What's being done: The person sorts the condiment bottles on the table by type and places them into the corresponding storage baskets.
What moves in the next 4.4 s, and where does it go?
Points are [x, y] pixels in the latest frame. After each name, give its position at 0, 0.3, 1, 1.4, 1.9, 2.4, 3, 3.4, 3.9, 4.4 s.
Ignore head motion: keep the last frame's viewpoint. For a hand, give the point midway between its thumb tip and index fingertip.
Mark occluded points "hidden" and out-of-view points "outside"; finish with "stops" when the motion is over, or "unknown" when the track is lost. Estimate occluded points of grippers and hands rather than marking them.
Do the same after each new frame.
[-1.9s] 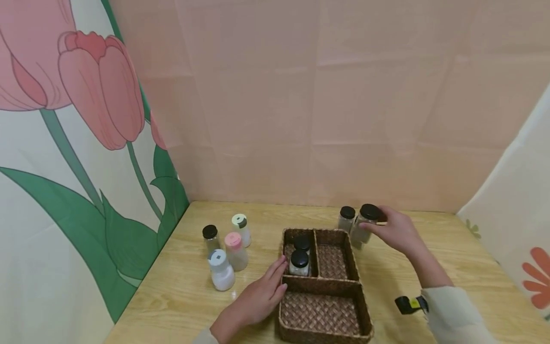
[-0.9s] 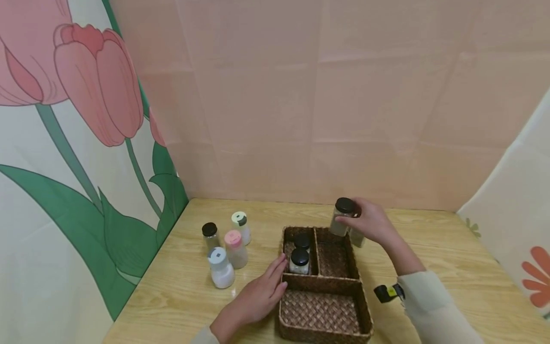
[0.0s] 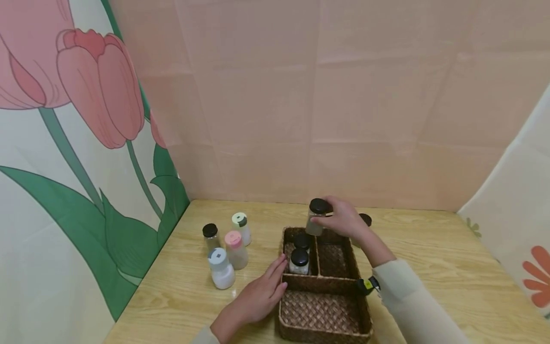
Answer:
black-lidded glass spice jar: [316, 216] [313, 218] [308, 221] [307, 225] [307, 225] [307, 227] [306, 229] stops
right hand: [329, 210] [326, 210] [320, 216] [319, 222] [319, 223] [319, 225] [319, 228] stops

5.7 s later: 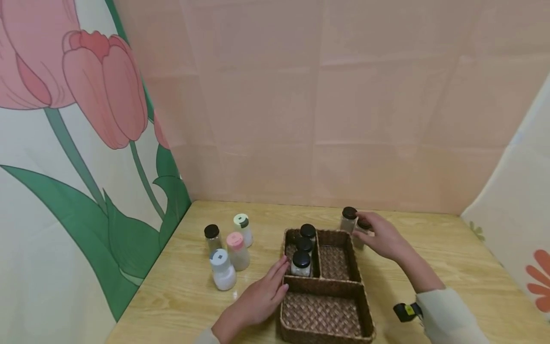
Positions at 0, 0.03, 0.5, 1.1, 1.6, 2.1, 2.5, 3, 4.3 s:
right hand: [369, 223] [370, 223] [382, 224] [386, 226] [385, 227] [381, 227] stops

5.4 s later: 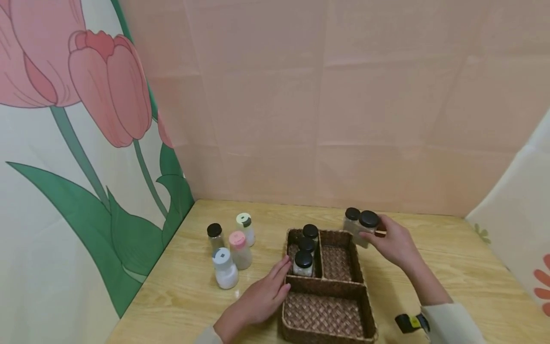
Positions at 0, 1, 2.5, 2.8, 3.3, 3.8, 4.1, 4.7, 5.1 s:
black-lidded glass spice jar: [365, 229] [348, 245] [341, 263] [340, 264] stops
right hand: [377, 225] [361, 240] [351, 261] [351, 262] [349, 268] [348, 271] [348, 273] [349, 271] [352, 268]

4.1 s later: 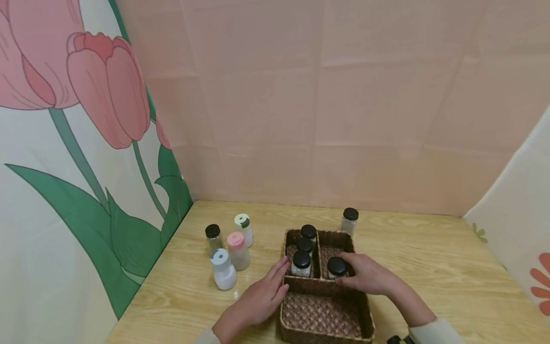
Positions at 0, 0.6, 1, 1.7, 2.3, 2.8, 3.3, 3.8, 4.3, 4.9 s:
right hand: [346, 273] [347, 272] [350, 268] [372, 246] [377, 234] [376, 228] [371, 221] [366, 218] stops

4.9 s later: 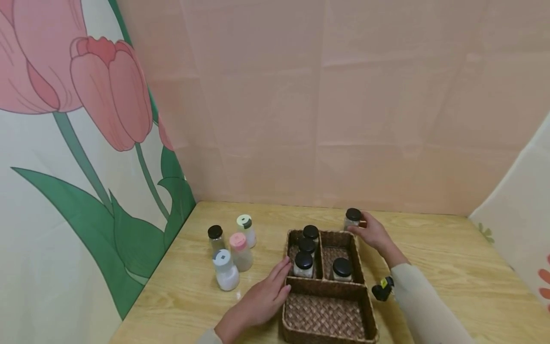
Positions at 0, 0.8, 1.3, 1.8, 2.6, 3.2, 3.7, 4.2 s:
black-lidded glass spice jar: [352, 222] [358, 217] [359, 215] [356, 218] [353, 225] [350, 233] [349, 236] [346, 241]
right hand: [365, 219] [373, 212] [374, 210] [370, 213] [368, 219] [364, 228] [362, 232] [359, 237]

